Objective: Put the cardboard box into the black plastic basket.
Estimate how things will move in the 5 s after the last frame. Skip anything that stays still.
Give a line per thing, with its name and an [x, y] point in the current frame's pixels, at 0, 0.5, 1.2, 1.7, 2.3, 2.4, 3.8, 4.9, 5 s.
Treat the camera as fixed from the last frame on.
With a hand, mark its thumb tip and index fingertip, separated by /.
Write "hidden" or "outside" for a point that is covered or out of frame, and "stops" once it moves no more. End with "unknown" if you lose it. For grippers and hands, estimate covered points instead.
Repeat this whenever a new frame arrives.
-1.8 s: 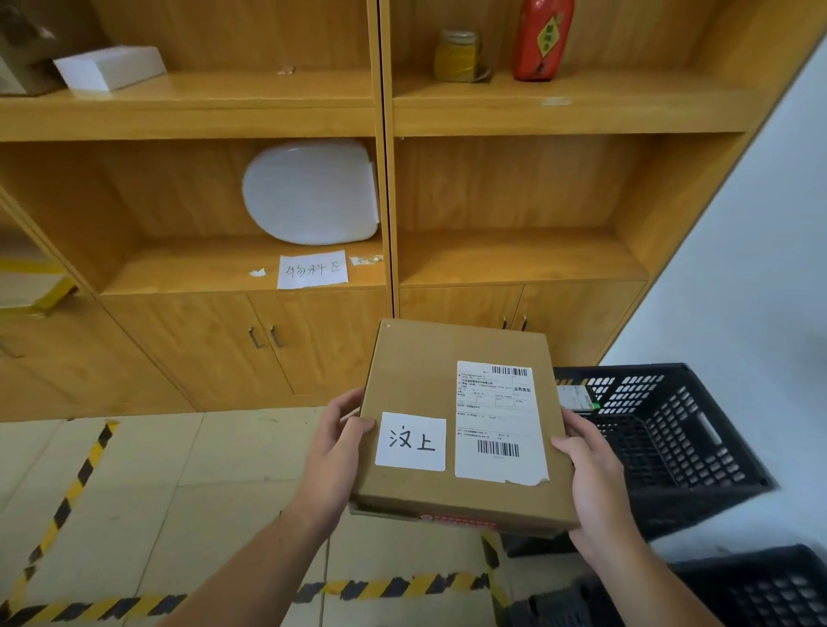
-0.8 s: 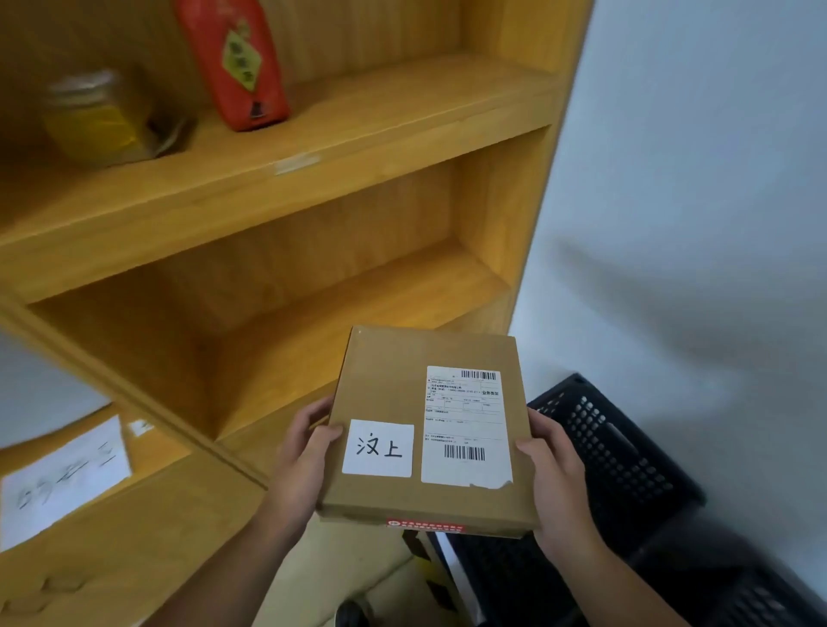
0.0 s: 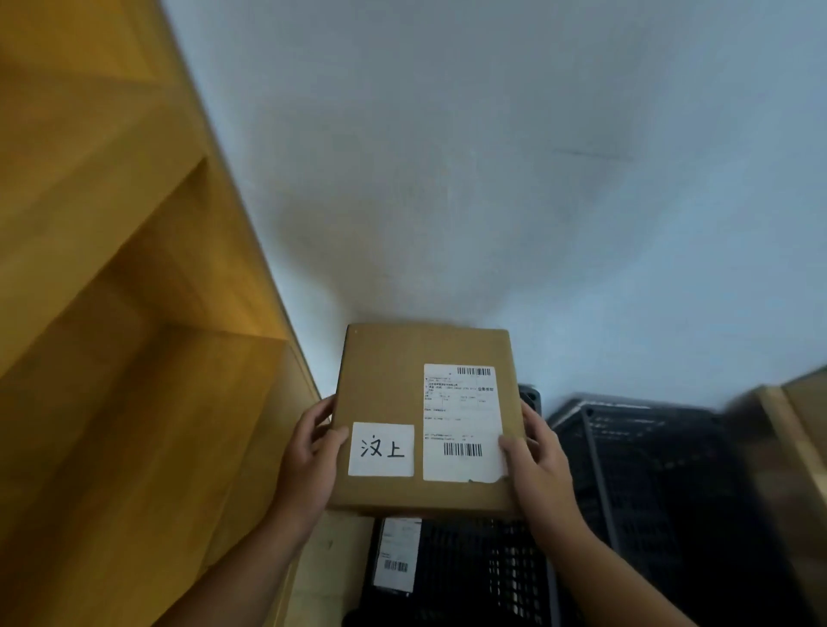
flat cardboard box with white labels and red sticker: [428, 419] [468, 423] [468, 448] [455, 458] [462, 453] stops
left hand: [342, 428]/[341, 400] [415, 424]/[410, 402] [433, 455]/[417, 433] [425, 466]/[411, 450] [454, 459]/[446, 431] [466, 458]/[457, 426] outside outside outside
right hand: [506, 437]/[518, 397] [517, 445]/[536, 421] [500, 469]/[525, 451] [472, 479]/[506, 460] [478, 469]/[493, 446] [487, 467]/[503, 440] outside outside outside

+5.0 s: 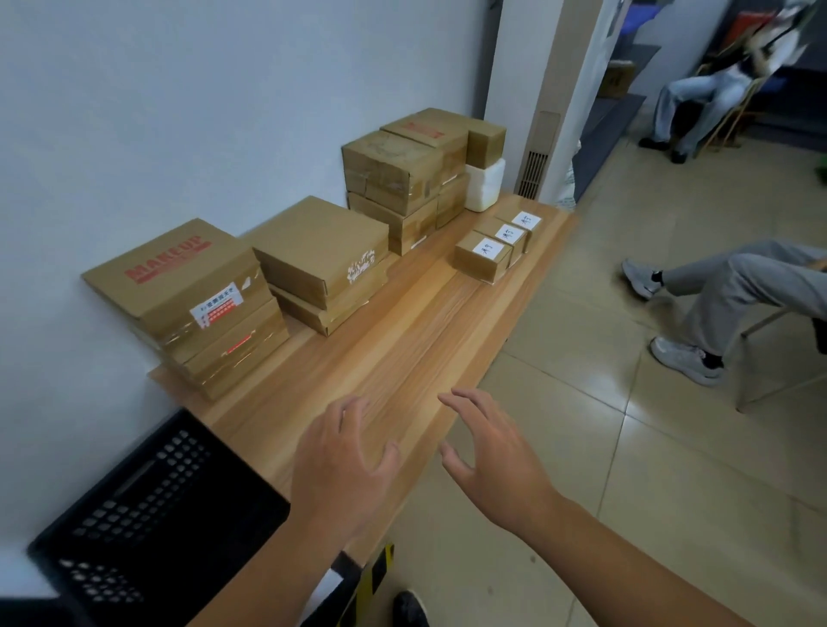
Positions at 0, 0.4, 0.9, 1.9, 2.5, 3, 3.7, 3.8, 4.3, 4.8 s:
flat cardboard box with white labels and torn sticker residue: [318, 246] [318, 246] [318, 246] [318, 246] [337, 221] [361, 196] [385, 205] [381, 212] [384, 217] [399, 238]
left hand: [395, 437]/[369, 392] [410, 348]/[387, 315] [424, 293]/[393, 278] [345, 270]/[297, 273] [357, 251]/[311, 244] [372, 214]/[325, 198] [383, 203]/[336, 186] [373, 200]/[325, 195] [376, 214]/[344, 222] [442, 231]/[406, 236]
right hand: [443, 441]/[441, 393] [450, 353]/[445, 316] [456, 283]/[443, 256] [399, 239]/[392, 218] [383, 208]/[379, 194] [400, 161]/[395, 153] [413, 142]/[401, 137] [412, 159]/[399, 138] [412, 177]/[403, 158] [415, 194]/[400, 189]

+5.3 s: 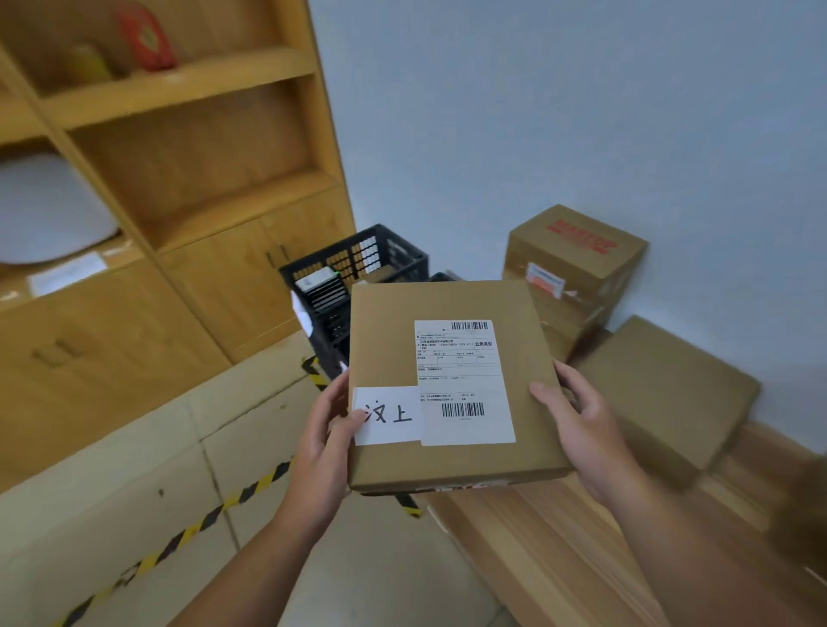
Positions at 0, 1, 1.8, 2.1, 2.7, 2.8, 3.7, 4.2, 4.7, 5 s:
flat cardboard box with white labels and torn sticker residue: [455, 384] [182, 375] [164, 284] [135, 262] [98, 233] [101, 230] [185, 168] [259, 147] [308, 146] [331, 156]
left hand: [348, 409]/[343, 372] [68, 417]/[77, 395] [78, 314]/[81, 298] [57, 290]/[59, 277] [25, 249]/[26, 241] [29, 244]/[30, 236] [132, 161]/[134, 156] [221, 138]/[227, 132] [281, 136]/[290, 132] [307, 146]/[316, 142]
right hand: [524, 381]/[528, 355] [260, 341]/[260, 324] [224, 260]/[223, 252] [193, 242]/[197, 236] [153, 219]/[158, 213] [153, 214]/[156, 209] [228, 170]/[233, 167] [288, 151]/[300, 149] [317, 150]/[331, 149] [335, 163]/[349, 161]

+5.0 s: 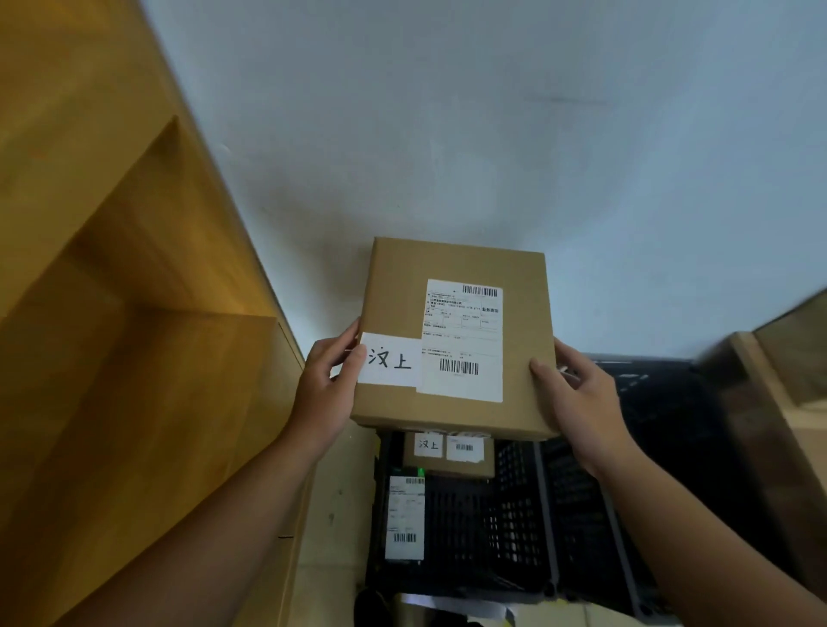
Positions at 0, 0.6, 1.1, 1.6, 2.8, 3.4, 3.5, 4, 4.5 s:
flat cardboard box with white labels and torn sticker residue: [456, 337] [470, 398] [457, 416] stops
left hand: [361, 345]/[362, 319] [418, 403]/[412, 386] [433, 442]/[410, 412] [454, 418]/[438, 392] outside outside outside outside outside
right hand: [539, 361]/[543, 334] [515, 415]/[525, 400] [478, 438]/[508, 416] [493, 432]/[509, 404] outside outside outside outside outside

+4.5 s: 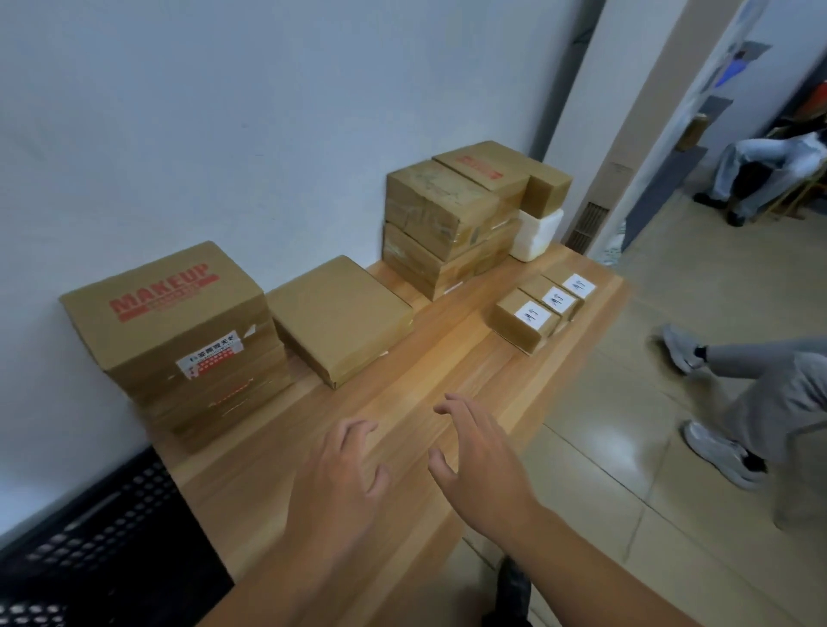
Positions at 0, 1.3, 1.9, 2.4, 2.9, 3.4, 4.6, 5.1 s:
flat cardboard box with slanted shipping label: [340, 318] [340, 318] [388, 290] [411, 273] [446, 309] [389, 393] outside hidden
left hand: [386, 459]/[378, 420] [361, 371]/[312, 363] [389, 328]/[328, 295] [417, 301]/[356, 272] [421, 306]/[382, 307] [416, 456]/[347, 472] unknown
right hand: [432, 446]/[433, 407] [412, 331]/[412, 299] [429, 259]/[426, 253] [461, 218]/[449, 221] [484, 249]/[462, 232] [417, 302]/[391, 305] outside unknown

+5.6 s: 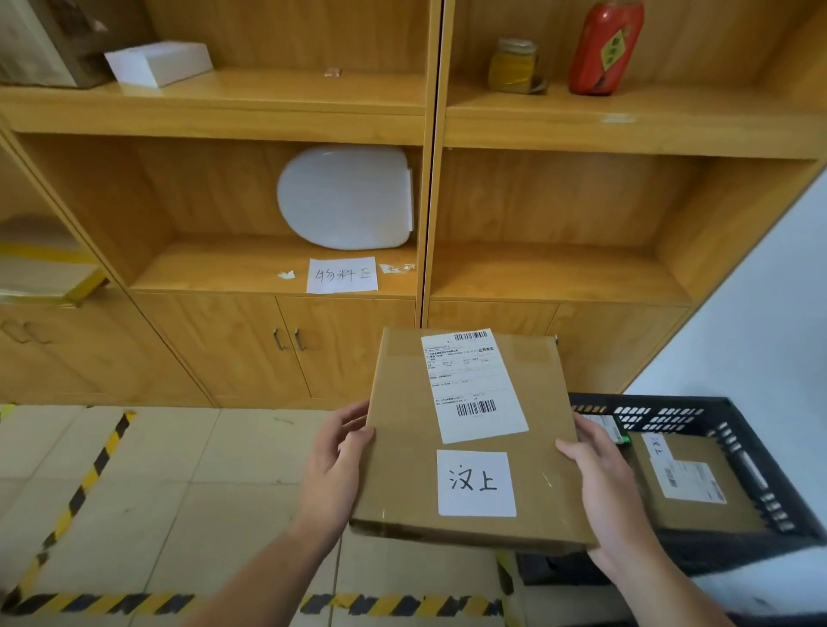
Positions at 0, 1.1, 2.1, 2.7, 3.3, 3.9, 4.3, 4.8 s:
flat cardboard box with slanted shipping label: [472, 437] [575, 271] [717, 294] [791, 355] [742, 420] [727, 437] [756, 408] [756, 408]
left hand: [369, 420]/[375, 402] [509, 268]/[520, 256] [669, 290]/[685, 288] [727, 335]/[747, 330] [691, 403]/[703, 396] [675, 428]/[690, 415] [717, 410]/[742, 399] [799, 416]/outside
right hand: [565, 434]/[563, 408] [629, 317]/[634, 303] [747, 381]/[772, 384] [806, 442]/outside [741, 488]/[775, 510] [723, 495]/[763, 521] [758, 475]/[792, 493] [794, 462]/outside

